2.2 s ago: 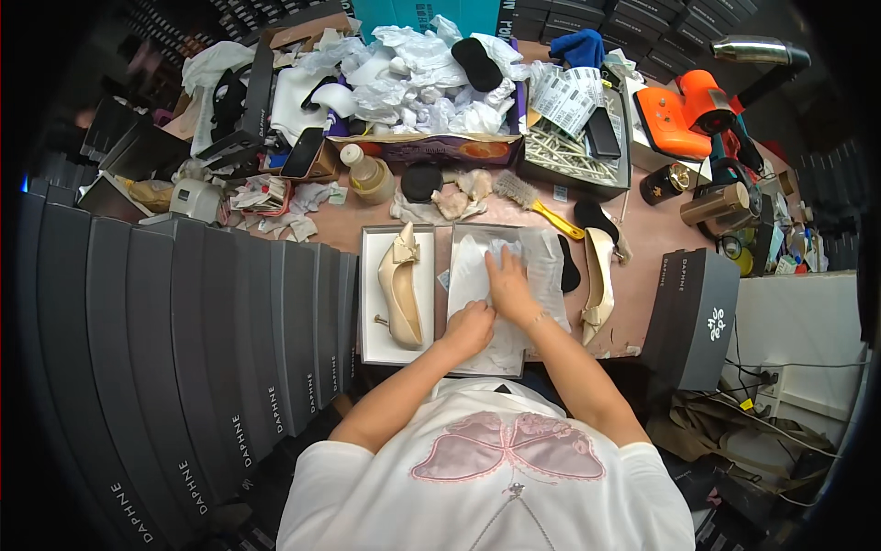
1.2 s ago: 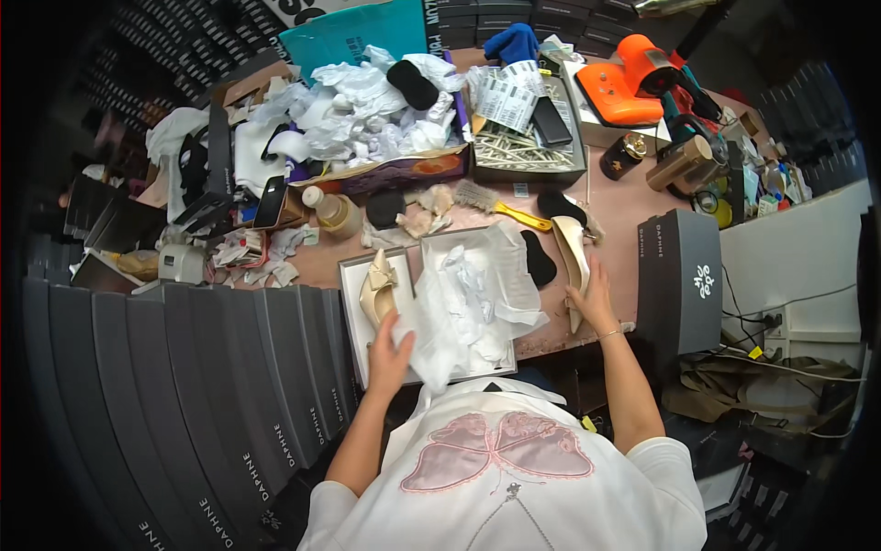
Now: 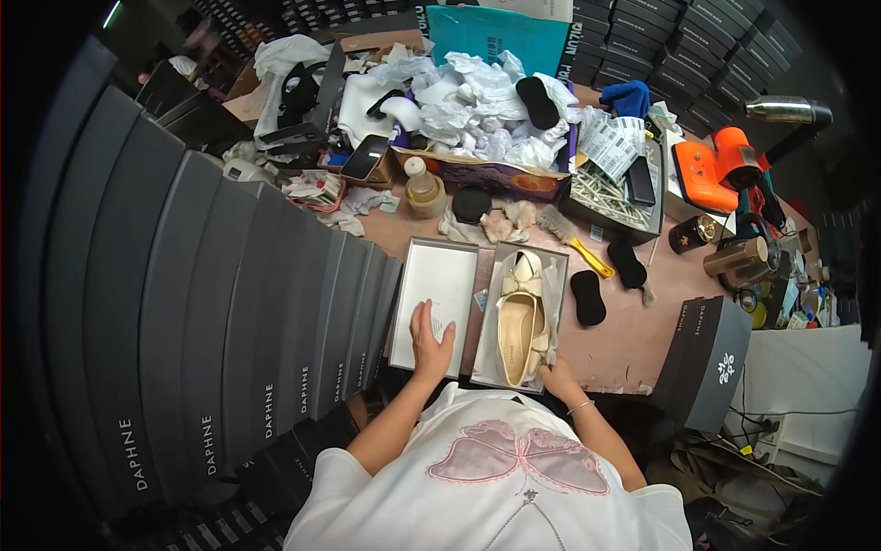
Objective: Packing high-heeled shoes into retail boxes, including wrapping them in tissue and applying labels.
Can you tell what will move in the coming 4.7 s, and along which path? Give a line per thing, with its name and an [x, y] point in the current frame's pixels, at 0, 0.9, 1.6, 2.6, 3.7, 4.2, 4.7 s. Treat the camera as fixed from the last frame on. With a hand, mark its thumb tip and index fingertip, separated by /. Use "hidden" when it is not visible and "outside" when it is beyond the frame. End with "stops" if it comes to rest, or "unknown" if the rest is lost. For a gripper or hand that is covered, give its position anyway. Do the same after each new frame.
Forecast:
cream high-heeled pump with bow: [518, 328] [464, 185] [396, 85] stops
cream high-heeled pump with bow: [534, 296] [517, 186] [427, 81] stops
gray shoe box base: [519, 320] [483, 175] [421, 95] stops
gray shoe box lid, white inside: [434, 306] [429, 207] [391, 122] hidden hidden hidden hidden
white tissue wrapping sheet: [546, 306] [490, 117] [434, 65] stops
gray shoe box base: hidden hidden hidden [370, 503] [532, 367] [522, 343] [508, 302]
gray shoe box lid, white inside: hidden hidden hidden [340, 485] [516, 324] [518, 306] [511, 266]
left hand: [450, 327]/[425, 301] [435, 243]/[425, 221] [445, 346]/[441, 328] [348, 506]/[335, 485] [459, 326]/[495, 334] [473, 312]/[458, 275] [453, 263]/[452, 240]
right hand: [542, 363]/[545, 346] [557, 194]/[552, 194] [465, 69]/[465, 67] [382, 492]/[364, 441] [579, 313]/[554, 316] [552, 321]/[556, 293] [538, 302]/[551, 264]

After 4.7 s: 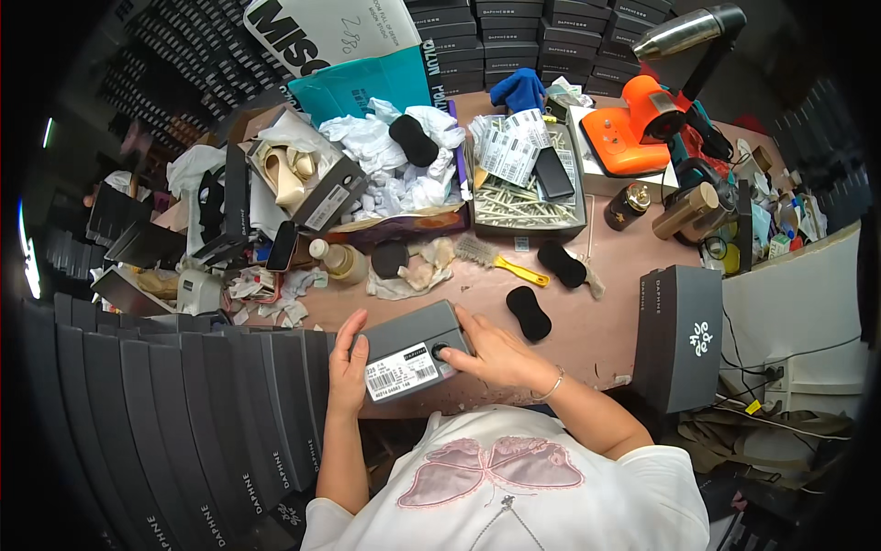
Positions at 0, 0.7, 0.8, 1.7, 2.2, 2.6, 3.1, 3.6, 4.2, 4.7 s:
gray shoe box lid, white inside: [410, 329] [400, 309] stops
strip of barcode labels: [512, 147] [509, 144] [510, 145] [502, 197] [500, 197] [498, 199] [501, 219] [499, 173] [506, 187] [506, 187]
white barcode sticker: hidden hidden hidden hidden hidden hidden hidden [624, 142] [503, 249] [455, 283]
left hand: [363, 338]/[360, 314] [438, 224]/[433, 202] [446, 216]/[441, 198] [491, 197]/[497, 188] [482, 185]/[493, 187] [480, 183]/[489, 191] [498, 220]/[503, 213] [491, 150]/[472, 135] [488, 251]/[492, 252] [361, 320]/[344, 278]
right hand: [447, 355]/[462, 306] [520, 156]/[522, 147] [518, 155]/[520, 149] [525, 205]/[535, 178] [522, 198]/[528, 170] [521, 198]/[521, 177] [505, 204]/[500, 192] [639, 146]/[630, 141] [533, 278]/[538, 191] [490, 282]/[490, 276]

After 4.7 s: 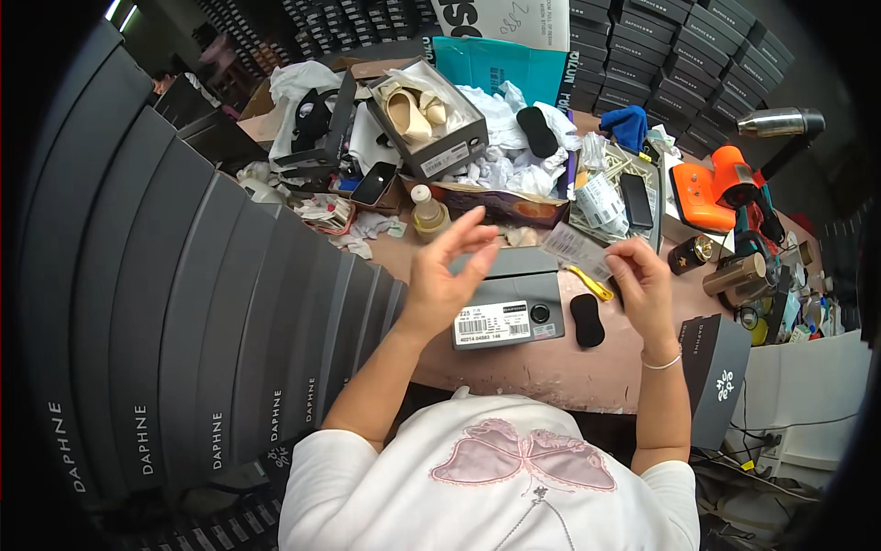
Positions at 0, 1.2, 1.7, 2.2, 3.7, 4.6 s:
gray shoe box base: [507, 310] [510, 318] [511, 319] [507, 319] [528, 335] [528, 335]
gray shoe box lid, white inside: [515, 262] [512, 278] [510, 277] [507, 276] [436, 342] [434, 340]
white barcode sticker: [577, 252] [496, 329] [496, 327] [492, 327] hidden hidden
pink glitter ankle-strap heel: hidden hidden hidden hidden [520, 330] [497, 333]
left hand: [493, 254]/[482, 213] [466, 342]/[477, 281] [469, 337]/[478, 282] [466, 338]/[476, 280] [477, 355]/[474, 329] [503, 338]/[516, 341]
right hand: [608, 260]/[608, 255] [512, 316]/[521, 314] [511, 315]/[522, 312] [505, 315]/[519, 310] [539, 335]/[546, 305] [494, 400]/[497, 378]

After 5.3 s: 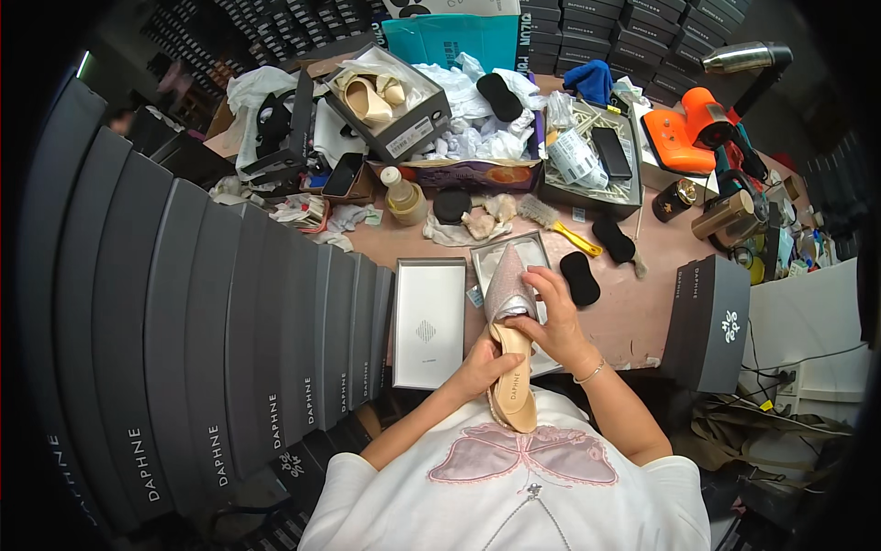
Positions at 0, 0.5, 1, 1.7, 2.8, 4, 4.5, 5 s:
pink glitter ankle-strap heel: [511, 335] [504, 335] [420, 297] [420, 297] [420, 297] [420, 297] [424, 296] [466, 313]
pink glitter ankle-strap heel: hidden hidden hidden [575, 247] [580, 276] [521, 329] [519, 290] [519, 290]
white tissue wrapping sheet: [537, 296] [537, 296] [521, 297] [547, 277] [549, 291] stops
white wad of stuffing paper: [512, 309] [502, 306] hidden hidden hidden hidden hidden [460, 291]
left hand: [520, 356]/[525, 328] [513, 354]/[519, 338] [523, 306]/[515, 273] [531, 316]/[525, 297] [567, 311]/[572, 317] [482, 319]/[527, 319] [428, 303]/[425, 297] [472, 330]/[478, 324]
right hand: [512, 320]/[527, 277] [499, 316]/[514, 264] [544, 326]/[542, 317] [567, 268]/[590, 222] [585, 332]/[603, 327] [515, 310]/[519, 266] [470, 289]/[464, 270] [474, 289]/[470, 280]

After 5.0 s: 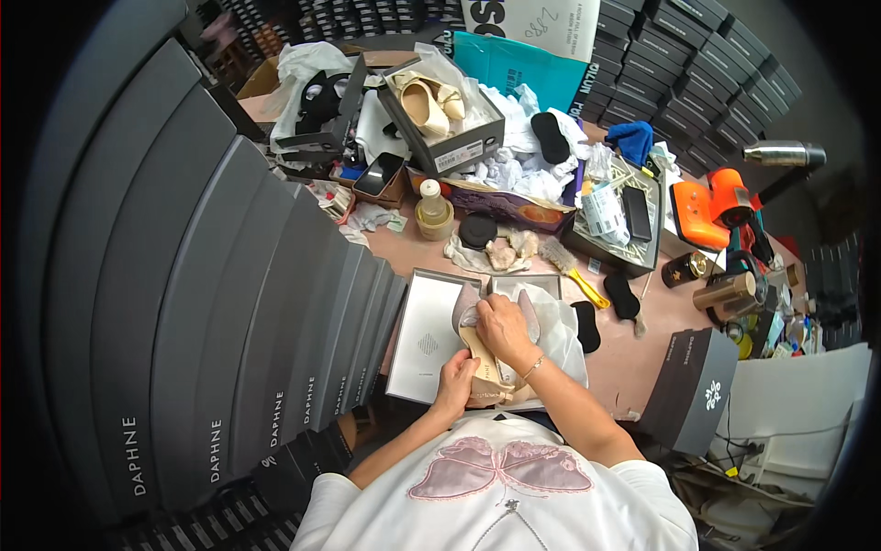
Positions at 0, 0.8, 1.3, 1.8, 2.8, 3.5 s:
pink glitter ankle-strap heel: [476, 342] [451, 322] [442, 331] [443, 330] [466, 346] [467, 349]
white wad of stuffing paper: [471, 318] [446, 333] [445, 339] [446, 338] [469, 360] [481, 357]
left hand: [475, 358]/[480, 353] [451, 340]/[437, 313] [447, 347]/[443, 330] [452, 346]/[445, 329] [478, 360]/[464, 342] [473, 357]/[468, 347]
right hand: [485, 318]/[483, 309] [460, 330]/[461, 322] [555, 199]/[555, 200] [551, 203]/[538, 183] [482, 338]/[479, 327] [490, 354]/[484, 321]

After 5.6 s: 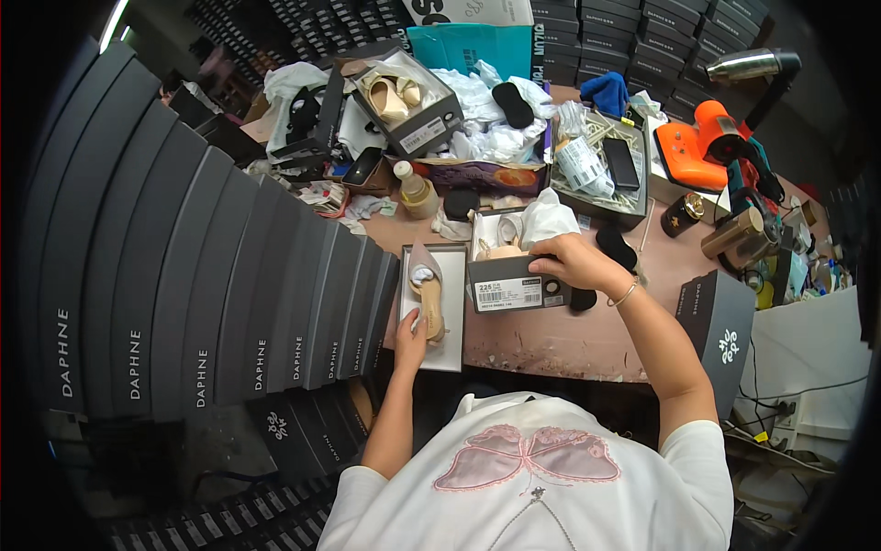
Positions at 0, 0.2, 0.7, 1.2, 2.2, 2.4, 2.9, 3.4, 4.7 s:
gray shoe box base: [519, 269] [518, 261] [513, 296] [505, 288] stops
pink glitter ankle-strap heel: [427, 289] [426, 291] [426, 291] [610, 303] [630, 317] [630, 326] [579, 310] [547, 320] [547, 310]
pink glitter ankle-strap heel: [505, 245] [501, 235] [504, 288] [495, 296] [512, 286] [509, 293] [520, 305] [493, 326] [495, 313]
white tissue wrapping sheet: [546, 220] [542, 215] [535, 292] stops
white wad of stuffing paper: [421, 277] [420, 278] [421, 274] [615, 285] [634, 307] [633, 316] [584, 296] [547, 306] [546, 288]
left hand: [422, 318]/[415, 310] [427, 326]/[417, 315] [431, 315]/[433, 307] [501, 325]/[498, 312] [502, 310]/[505, 308] [490, 308]/[499, 302] [508, 328]/[509, 306] [486, 352]/[474, 327] [476, 325]/[479, 308]
right hand: [532, 271]/[534, 259] [531, 257]/[534, 248] [517, 367]/[521, 362] [607, 330]/[600, 323] [522, 343]/[522, 322] [638, 341]/[656, 325] [578, 341]/[578, 326] [548, 349]/[555, 330] [553, 339]/[571, 306]

